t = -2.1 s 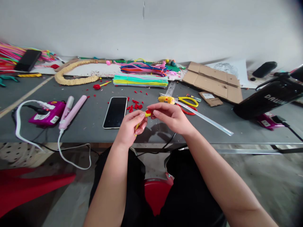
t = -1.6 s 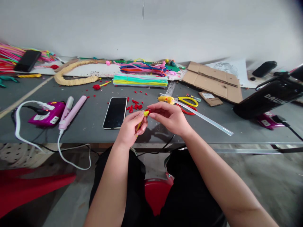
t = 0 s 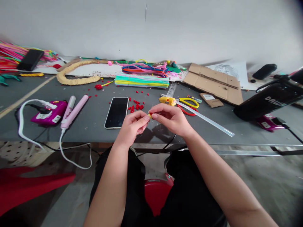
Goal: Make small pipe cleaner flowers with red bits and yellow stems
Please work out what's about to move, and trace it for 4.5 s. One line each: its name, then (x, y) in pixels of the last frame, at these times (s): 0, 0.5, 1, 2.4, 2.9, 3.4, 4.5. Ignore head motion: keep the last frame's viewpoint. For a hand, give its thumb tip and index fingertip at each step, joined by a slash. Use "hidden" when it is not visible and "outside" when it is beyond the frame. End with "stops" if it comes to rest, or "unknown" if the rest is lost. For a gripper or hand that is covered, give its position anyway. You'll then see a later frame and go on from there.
yellow pipe cleaner stem with red tip: (147, 118) (144, 124) (143, 122) (143, 126) (150, 116) (151, 119) (137, 112)
left hand: (151, 117)/(148, 123) (150, 117)/(148, 123) (149, 116)/(147, 122) (150, 115)/(150, 123) (151, 115)/(150, 120) (151, 116)/(151, 122) (149, 111)/(148, 112)

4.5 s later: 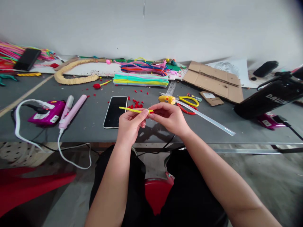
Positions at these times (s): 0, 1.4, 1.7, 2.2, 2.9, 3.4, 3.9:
yellow pipe cleaner stem with red tip: (136, 111) (134, 111) (133, 112) (132, 111) (125, 113) (119, 92) (126, 86)
left hand: (148, 110)/(147, 111) (146, 108)/(145, 115) (147, 110)/(147, 111) (146, 109)/(145, 114) (143, 109)/(142, 108) (138, 89)/(135, 86) (143, 84)/(140, 86)
right hand: (150, 118)/(150, 112) (151, 117)/(148, 111) (150, 117)/(148, 109) (148, 117)/(148, 111) (143, 113)/(143, 111) (156, 130)/(171, 134) (165, 115)/(172, 114)

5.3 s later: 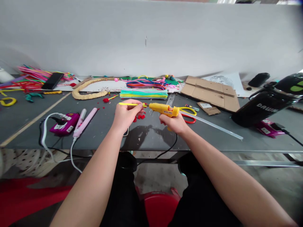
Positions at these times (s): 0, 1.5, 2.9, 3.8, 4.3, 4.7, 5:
yellow pipe cleaner stem with red tip: (132, 105) (132, 105) (129, 103) (121, 100) stops
left hand: (144, 105)/(143, 105) (144, 106)/(142, 105) (141, 103)/(139, 103) (134, 99)/(133, 99) stops
right hand: (161, 118)/(163, 121) (161, 118)/(164, 120) (162, 118)/(164, 120) (164, 120)/(173, 119) (147, 124)/(147, 123) (142, 118)/(141, 119) (141, 118)/(141, 118)

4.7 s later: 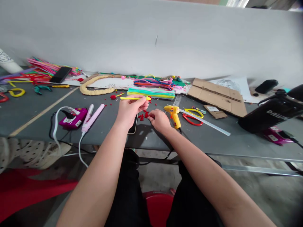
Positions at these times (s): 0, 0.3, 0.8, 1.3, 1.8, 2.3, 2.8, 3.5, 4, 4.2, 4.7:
yellow pipe cleaner stem with red tip: (135, 98) (135, 99) (139, 100) (140, 100) (140, 101) (140, 100) (141, 101) (141, 101) (141, 102) (146, 104) (151, 109)
small red pipe cleaner bit: (147, 115) (149, 116) (156, 125) hidden hidden hidden hidden hidden (158, 127) (161, 119) (169, 110)
left hand: (148, 98)/(146, 98) (148, 98)/(146, 98) (151, 101)/(149, 101) (153, 102)/(151, 101) (153, 101)/(151, 102) (154, 102)/(151, 102) (154, 101)/(151, 102) (154, 102)/(152, 103) (154, 103)/(152, 103) (159, 106)/(155, 106) (167, 111)/(162, 110)
right hand: (149, 117)/(149, 118) (150, 117)/(149, 117) (158, 125)/(155, 125) (157, 127)/(159, 130) (158, 128)/(159, 130) (160, 128)/(161, 129) (160, 129)/(159, 131) (160, 128)/(160, 132) (160, 127)/(159, 129) (163, 118)/(162, 120) (173, 111)/(172, 113)

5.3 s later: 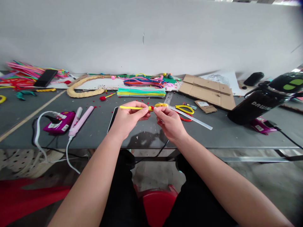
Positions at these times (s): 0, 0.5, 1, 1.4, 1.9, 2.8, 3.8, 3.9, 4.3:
yellow pipe cleaner stem with red tip: (135, 108) (137, 108) (136, 108) (136, 108) (137, 108) (137, 109) (132, 110) (129, 108) (115, 103)
small red pipe cleaner bit: (152, 108) (152, 109) (153, 109) (153, 110) (153, 110) (153, 112) (150, 112) (146, 111) (131, 103)
left hand: (151, 109)/(148, 109) (152, 109)/(149, 110) (151, 109)/(148, 109) (152, 110)/(149, 110) (152, 110)/(149, 110) (152, 111)/(150, 111) (148, 113)/(145, 111) (144, 112)/(142, 110) (130, 104)/(128, 103)
right hand: (156, 108)/(156, 112) (155, 108)/(156, 114) (157, 106)/(153, 110) (156, 108)/(153, 110) (156, 109)/(153, 110) (156, 109)/(153, 113) (155, 108)/(153, 113) (155, 107)/(156, 117) (146, 119)/(148, 123)

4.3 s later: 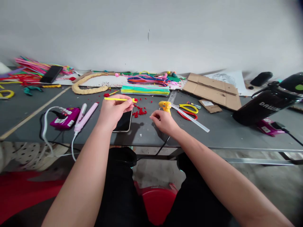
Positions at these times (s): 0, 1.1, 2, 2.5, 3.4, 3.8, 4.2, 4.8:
yellow pipe cleaner stem with red tip: (120, 100) (132, 99) (133, 100) (135, 101) (135, 102) (135, 101) (133, 101) (124, 94)
yellow hot glue gun: (165, 106) (167, 107) (165, 111) (164, 112) (163, 112) (163, 112) (163, 112) (170, 106)
left hand: (135, 101)/(132, 101) (143, 102)/(142, 105) (141, 105)/(141, 107) (143, 106)/(142, 109) (143, 106)/(142, 110) (143, 106)/(142, 110) (143, 106)/(141, 109) (136, 98)/(135, 102)
right hand: (150, 117)/(152, 121) (165, 115)/(167, 116) (160, 119)/(162, 121) (160, 119)/(162, 122) (160, 120)/(162, 121) (160, 120)/(162, 122) (160, 121)/(163, 121) (163, 110)/(163, 111)

